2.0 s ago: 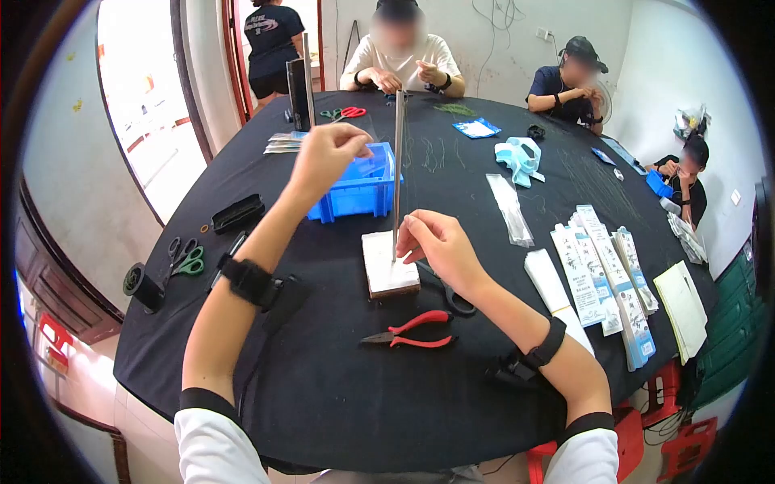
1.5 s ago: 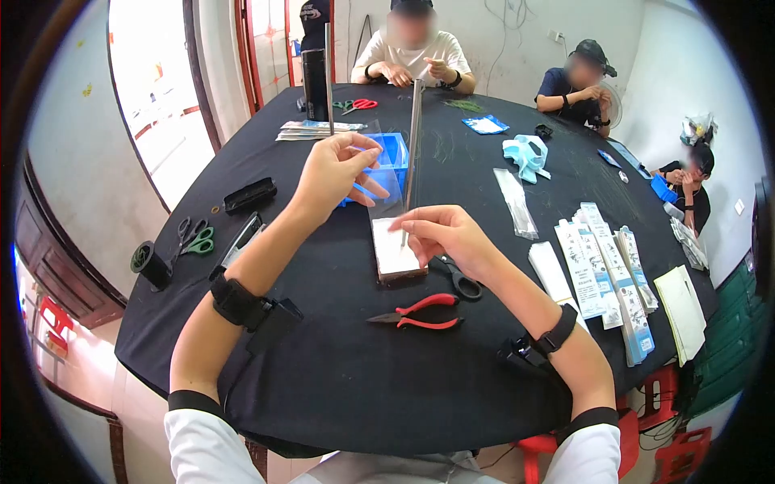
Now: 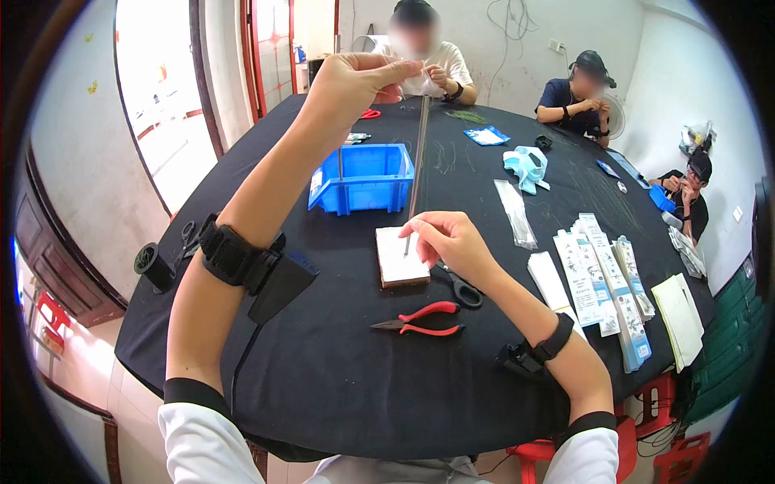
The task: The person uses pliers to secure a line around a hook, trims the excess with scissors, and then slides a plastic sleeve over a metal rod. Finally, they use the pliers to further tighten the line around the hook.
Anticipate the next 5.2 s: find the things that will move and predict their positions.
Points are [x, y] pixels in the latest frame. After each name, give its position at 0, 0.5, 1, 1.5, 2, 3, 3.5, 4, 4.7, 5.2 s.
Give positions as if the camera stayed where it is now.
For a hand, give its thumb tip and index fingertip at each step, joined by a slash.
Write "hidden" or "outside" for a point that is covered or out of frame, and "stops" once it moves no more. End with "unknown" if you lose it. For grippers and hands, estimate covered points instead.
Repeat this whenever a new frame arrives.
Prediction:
clear plastic sleeve: [402, 60] [410, 67] [405, 68] [418, 90] [406, 73] [420, 142] [431, 147] [427, 145] [427, 141] [428, 159]
left hand: [413, 66]/[410, 75] [422, 73]/[414, 89] [416, 68]/[415, 87] [425, 79]/[426, 89] [426, 83]/[424, 87] [429, 192]/[427, 191] [425, 204]/[424, 202] [425, 170]/[427, 158] [426, 178]/[425, 178] [424, 192]/[425, 192]
right hand: [416, 222]/[404, 238] [417, 221]/[405, 238] [418, 221]/[407, 237] [415, 222]/[404, 239] [414, 223]/[404, 239] [424, 215]/[417, 240] [423, 210]/[412, 236] [423, 212]/[411, 235] [419, 227]/[408, 240] [454, 225]/[444, 230]

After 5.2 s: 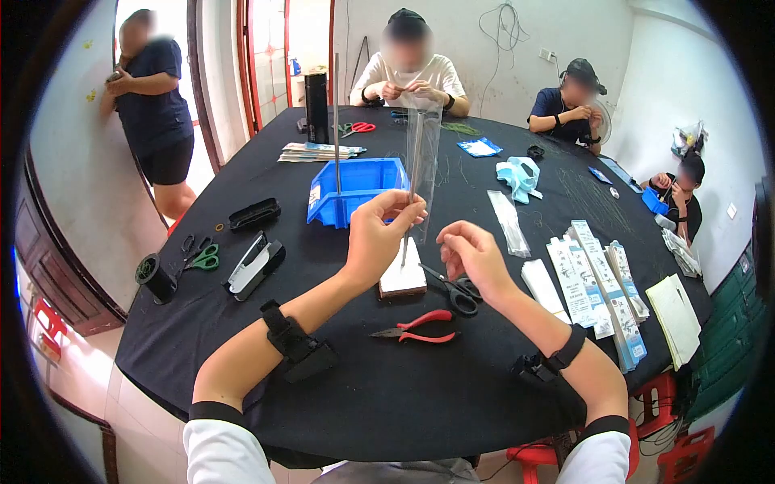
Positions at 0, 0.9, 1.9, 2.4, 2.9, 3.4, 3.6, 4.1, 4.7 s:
clear plastic sleeve: [423, 173] [422, 176] [424, 158] [582, 111] [532, 191] [508, 224] [508, 224] hidden hidden
left hand: [419, 206]/[420, 205] [419, 219]/[417, 216] [415, 252]/[412, 241] [403, 225]/[392, 209] [365, 219]/[368, 215] [377, 237]/[383, 238] [377, 242]/[383, 242] [391, 286]/[389, 293] [380, 277]/[387, 290]
right hand: [448, 236]/[438, 241] [438, 118]/[433, 103] [439, 73]/[436, 71] [608, 55]/[611, 53] [552, 183]/[554, 180] [523, 246]/[527, 244] [518, 241]/[529, 236] [473, 232]/[478, 236] [466, 180]/[477, 181]

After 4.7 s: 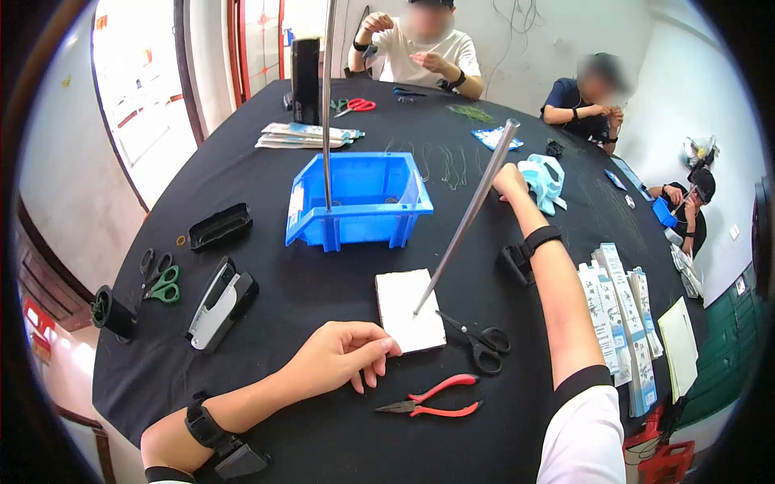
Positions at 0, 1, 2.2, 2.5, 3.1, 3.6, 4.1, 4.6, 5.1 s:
red-handled needle-nose pliers: [427, 402] [427, 402] [427, 402] [427, 402] [427, 402] [427, 402] [427, 402] [446, 381] [443, 370]
small fishing hook with green line: hidden [451, 425] [444, 435] [429, 440] [424, 425] [418, 415] [417, 411] [382, 375] [388, 377]
left hand: [389, 342]/[397, 352] [444, 432]/[441, 426] [431, 454]/[432, 470] [412, 421]/[432, 428] [424, 432]/[431, 437] [410, 418]/[417, 424] [403, 410]/[408, 413] [372, 374]/[384, 386] [378, 379]/[394, 390]
right hand: [486, 180]/[498, 183] [463, 429]/[459, 421] [464, 420]/[464, 420] [452, 444]/[448, 440] [447, 422]/[435, 419] [433, 415]/[430, 411] [428, 414]/[428, 404] [448, 408]/[458, 398] [440, 398]/[442, 376]

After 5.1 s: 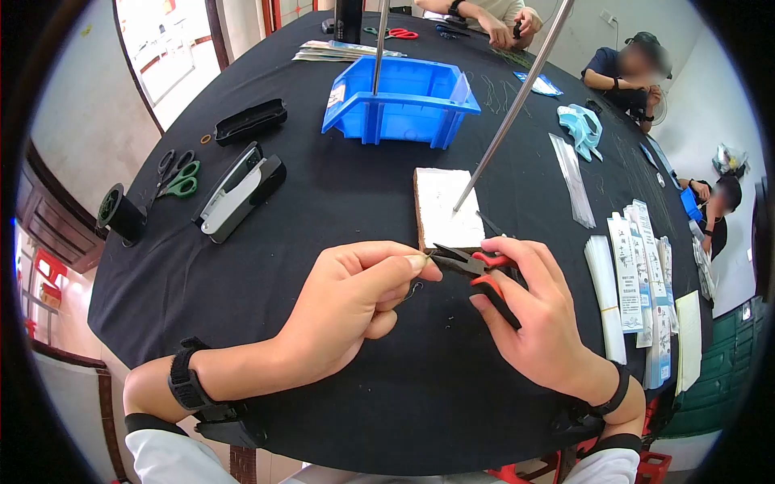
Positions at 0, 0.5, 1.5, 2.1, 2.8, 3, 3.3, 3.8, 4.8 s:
red-handled needle-nose pliers: [484, 270] [485, 280] [491, 278] [490, 274] [479, 306] [479, 303] [480, 304] [486, 299] [480, 306]
small fishing hook with green line: [430, 255] [428, 256] [431, 260] [433, 260] [437, 264] [434, 260] [440, 262] [447, 262] [438, 262]
left hand: [419, 255]/[434, 276] [422, 262]/[436, 276] [424, 258]/[428, 272] [424, 264]/[426, 269] [433, 273]/[432, 271] stops
right hand: [479, 304]/[485, 275] [476, 304]/[493, 289] [477, 299]/[498, 287] [482, 294]/[492, 278] [466, 331]/[475, 333] [468, 328]/[475, 339] [470, 327]/[477, 336] [472, 323]/[476, 329] [469, 332]/[475, 349]

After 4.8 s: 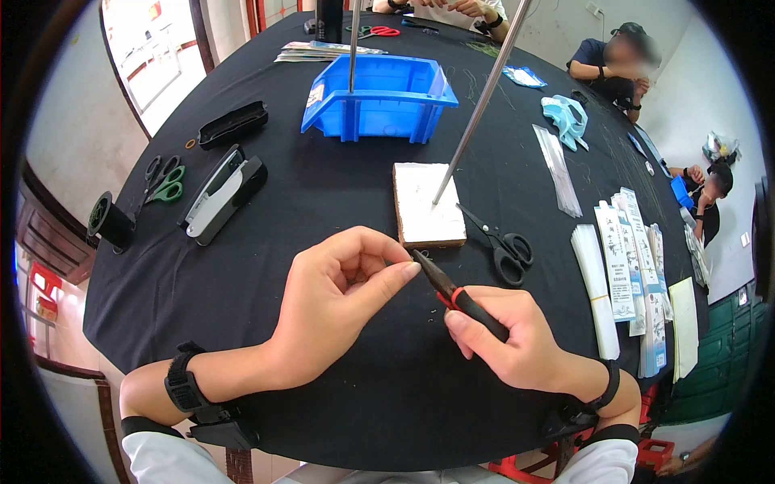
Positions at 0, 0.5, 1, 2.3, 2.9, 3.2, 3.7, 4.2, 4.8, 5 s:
red-handled needle-nose pliers: [458, 298] [460, 309] [468, 308] [471, 306] [476, 299] [477, 291] [468, 294] [470, 273] [471, 279] [474, 281]
small fishing hook with green line: [414, 254] [413, 268] [409, 273] [419, 287] [418, 267] [421, 254] [416, 254] stops
left hand: [407, 268]/[407, 259] [415, 278]/[427, 264] [408, 295]/[419, 263] [410, 297]/[431, 272] [417, 282]/[427, 254] [409, 269]/[406, 245] [401, 270]/[401, 263] [401, 263]/[413, 270] stops
right hand: [448, 324]/[456, 341] [455, 330]/[469, 359] [470, 339]/[471, 348] [473, 335]/[479, 333] [479, 326]/[483, 347] [477, 315]/[487, 341] [468, 317]/[467, 327] [460, 304]/[477, 282] [465, 305]/[483, 290] [464, 307]/[481, 291]

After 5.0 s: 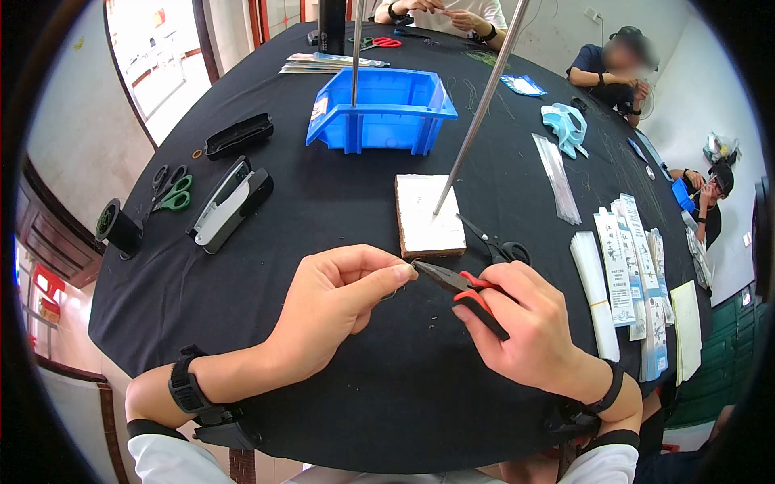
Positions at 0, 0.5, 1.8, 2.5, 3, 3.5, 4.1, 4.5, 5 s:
red-handled needle-nose pliers: [472, 288] [465, 290] [465, 287] [469, 293] [470, 292] [469, 293] [475, 271] [462, 294] [462, 294]
small fishing hook with green line: [414, 264] [413, 266] [408, 268] [413, 272] [414, 270] [418, 279] [431, 295] [447, 319] [448, 343]
right hand: [462, 313]/[478, 297] [457, 316]/[474, 299] [456, 313]/[478, 297] [457, 315]/[480, 308] [458, 313]/[483, 310] [457, 317]/[481, 313] [469, 293]/[484, 285] [463, 314]/[471, 300] [462, 338]/[456, 358]

